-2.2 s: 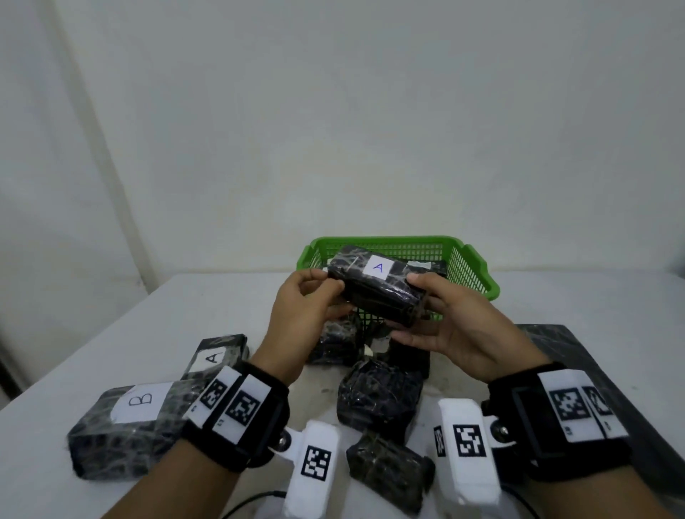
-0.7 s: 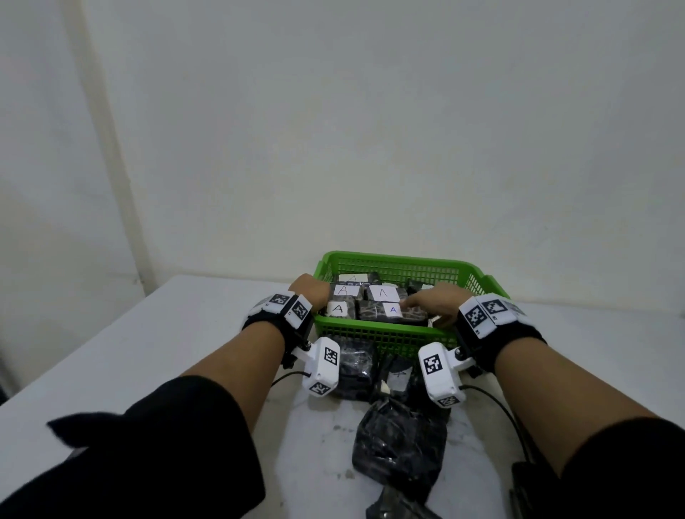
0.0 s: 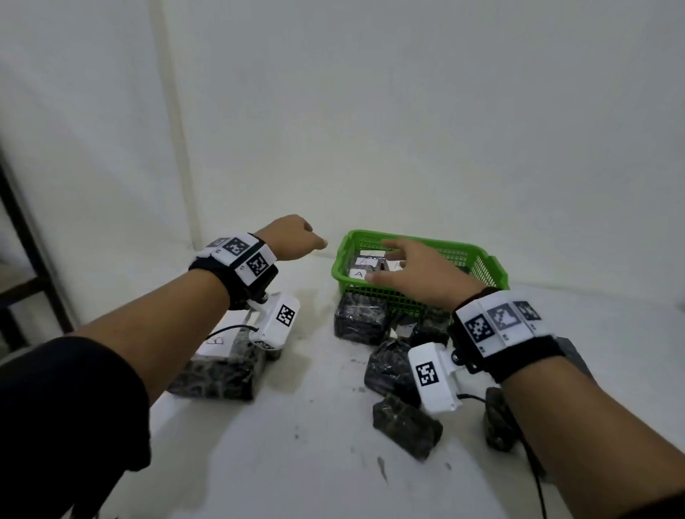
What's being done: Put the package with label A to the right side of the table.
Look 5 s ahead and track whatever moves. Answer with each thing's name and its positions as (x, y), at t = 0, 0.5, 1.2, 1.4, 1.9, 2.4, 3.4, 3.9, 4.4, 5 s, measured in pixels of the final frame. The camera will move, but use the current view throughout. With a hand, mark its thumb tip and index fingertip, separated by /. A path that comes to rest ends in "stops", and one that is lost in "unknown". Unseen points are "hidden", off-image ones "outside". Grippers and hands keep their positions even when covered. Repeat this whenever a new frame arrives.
flat black wrapped package with black A label: (273, 323) (273, 323) (317, 283) (358, 275) (400, 293) (402, 302) (403, 304) (401, 313) stops
left hand: (324, 240)/(307, 238) (288, 328)/(252, 321) (300, 306)/(314, 282) (341, 295)/(338, 267) (388, 302)/(382, 281) (388, 307)/(389, 291) (389, 320)/(383, 285) (384, 308)/(386, 294) (381, 308)/(384, 291) (386, 328)/(383, 292)
right hand: (364, 276)/(380, 240) (298, 334)/(293, 294) (318, 297)/(326, 270) (358, 289)/(363, 269) (413, 300)/(415, 278) (419, 307)/(418, 283) (421, 322)/(423, 281) (416, 314)/(418, 292) (410, 323)/(415, 298) (425, 302)/(409, 302)

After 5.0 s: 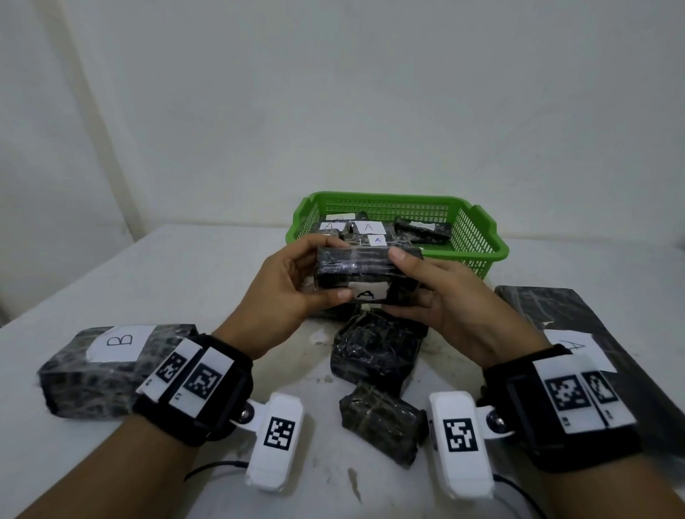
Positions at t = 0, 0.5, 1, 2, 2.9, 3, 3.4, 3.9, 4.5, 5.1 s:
flat black wrapped package with black A label: (368, 273) (371, 276) (364, 271) (369, 279) (370, 268) (367, 271) (362, 268) (362, 279) (369, 273) (366, 257)
left hand: (348, 297)/(343, 251) (351, 275)/(352, 260) (342, 281)/(343, 244) (345, 272)/(354, 259) (345, 305)/(344, 257) (348, 303)/(345, 254) (350, 284)/(375, 260) (353, 271)/(370, 260) (361, 285)/(344, 229) (355, 282)/(342, 227)
right hand: (396, 257)/(378, 262) (393, 268)/(388, 257) (390, 281)/(389, 244) (377, 298)/(380, 268) (397, 255)/(372, 264) (388, 259)/(366, 266) (374, 275)/(367, 263) (372, 277)/(376, 255) (384, 276)/(372, 276) (386, 252)/(367, 257)

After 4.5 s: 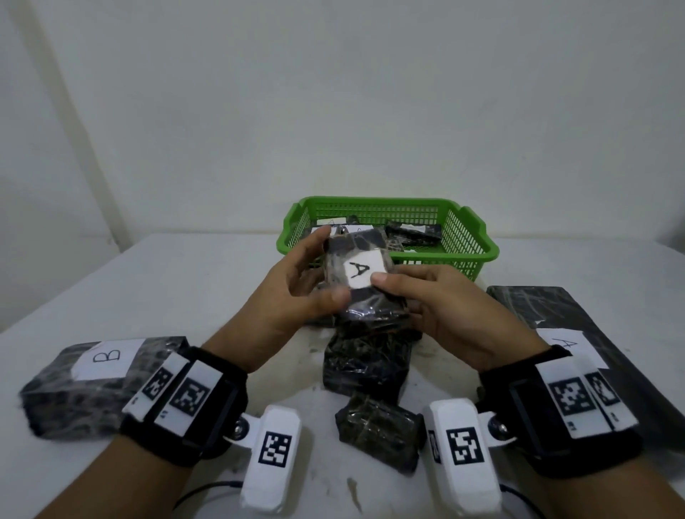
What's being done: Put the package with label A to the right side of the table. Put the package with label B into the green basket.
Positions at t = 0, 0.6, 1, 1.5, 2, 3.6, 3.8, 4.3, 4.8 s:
flat black wrapped package with black A label: (362, 278) (359, 263) (363, 278) (346, 274) (362, 273) outside outside (678, 300) (678, 300)
left hand: (354, 291)/(335, 235) (348, 288)/(333, 232) (346, 292)/(352, 253) (328, 264)/(351, 262) (307, 250)/(341, 258) (680, 287)/(658, 280) (674, 294)/(658, 284) (674, 272)/(649, 265) (620, 212)/(567, 200)
right hand: (377, 281)/(364, 281) (378, 257)/(359, 263) (368, 291)/(376, 245) (362, 308)/(370, 251) (397, 246)/(399, 260) outside outside outside (678, 206)/outside

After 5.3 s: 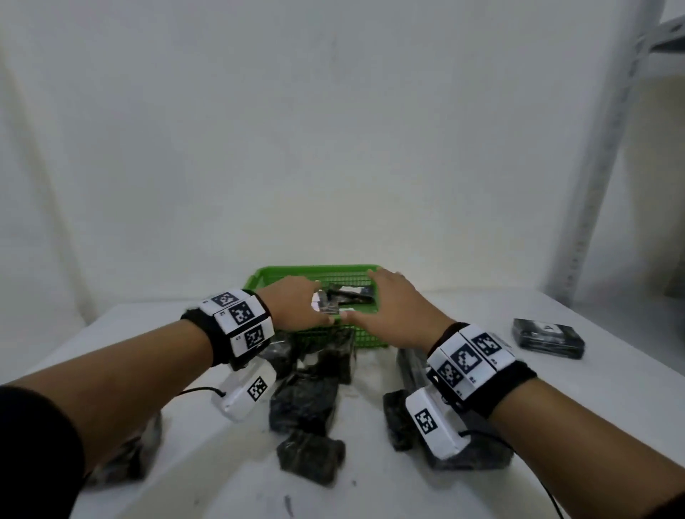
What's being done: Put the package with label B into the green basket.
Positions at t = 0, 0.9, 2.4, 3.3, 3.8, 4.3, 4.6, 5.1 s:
squarish black wrapped package with B label: (303, 402) (303, 395) (298, 333) (302, 338) (300, 335) (304, 334) (304, 346) (301, 343)
left hand: (332, 316)/(317, 288) (297, 411)/(305, 383) (285, 329)/(299, 331) (286, 342)/(300, 329) (290, 347)/(295, 323) (292, 363)/(292, 312) (289, 346)/(293, 323) (287, 342)/(289, 321)
right hand: (339, 313)/(367, 271) (295, 422)/(309, 380) (307, 337)/(310, 330) (306, 338)/(306, 326) (300, 343)/(309, 318) (310, 332)/(305, 330) (305, 335)/(305, 328) (307, 345)/(309, 327)

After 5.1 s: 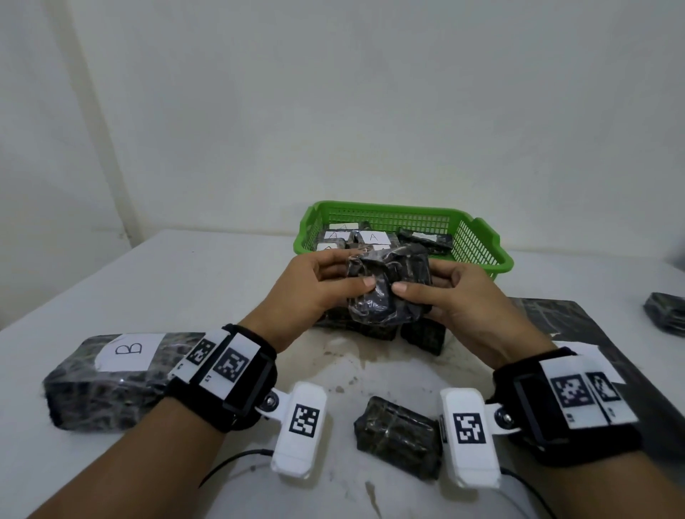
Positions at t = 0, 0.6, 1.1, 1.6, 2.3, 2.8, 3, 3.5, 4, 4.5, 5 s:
squarish black wrapped package with B label: (387, 286) (388, 276) (388, 276) (388, 276) (391, 289) (387, 289) (384, 296) (387, 265) (387, 270) (382, 274) (390, 281)
left hand: (372, 283)/(370, 257) (371, 294)/(371, 258) (378, 276)/(372, 250) (376, 281)/(373, 252) (377, 275)/(378, 258) (369, 273)/(372, 257) (371, 284)/(375, 259) (366, 287)/(360, 248) (369, 264)/(376, 260) (368, 272)/(383, 261) (386, 301)/(377, 242)
right hand: (399, 290)/(394, 268) (395, 296)/(399, 254) (407, 275)/(395, 261) (403, 290)/(395, 262) (402, 285)/(393, 273) (392, 293)/(394, 272) (396, 288)/(392, 271) (415, 258)/(386, 264) (400, 270)/(382, 265) (399, 286)/(388, 265) (401, 278)/(398, 269)

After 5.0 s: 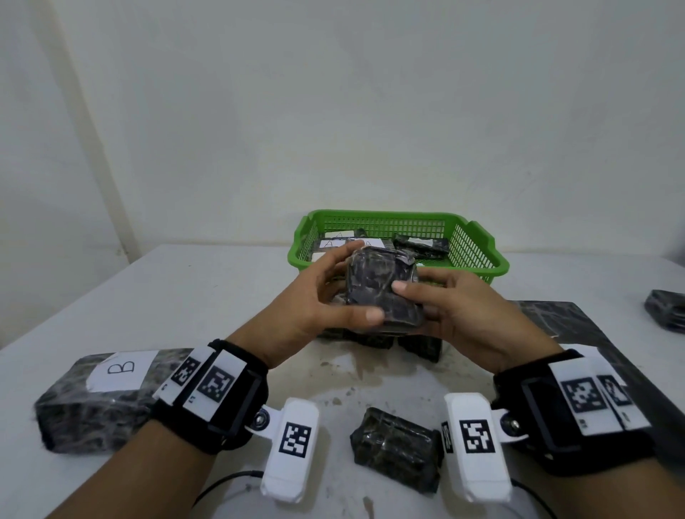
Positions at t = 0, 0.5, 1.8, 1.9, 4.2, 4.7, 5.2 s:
squarish black wrapped package with B label: (383, 289) (379, 287) (389, 302) (390, 296) (424, 262) (424, 257) (422, 253)
left hand: (379, 310)/(369, 250) (370, 308)/(367, 250) (364, 301)/(379, 262) (365, 292)/(384, 265) unknown
right hand: (394, 286)/(391, 276) (399, 271)/(378, 277) (403, 290)/(390, 294) (406, 288)/(392, 291) (438, 251)/(441, 246) (431, 257)/(435, 244) (437, 262)/(439, 255)

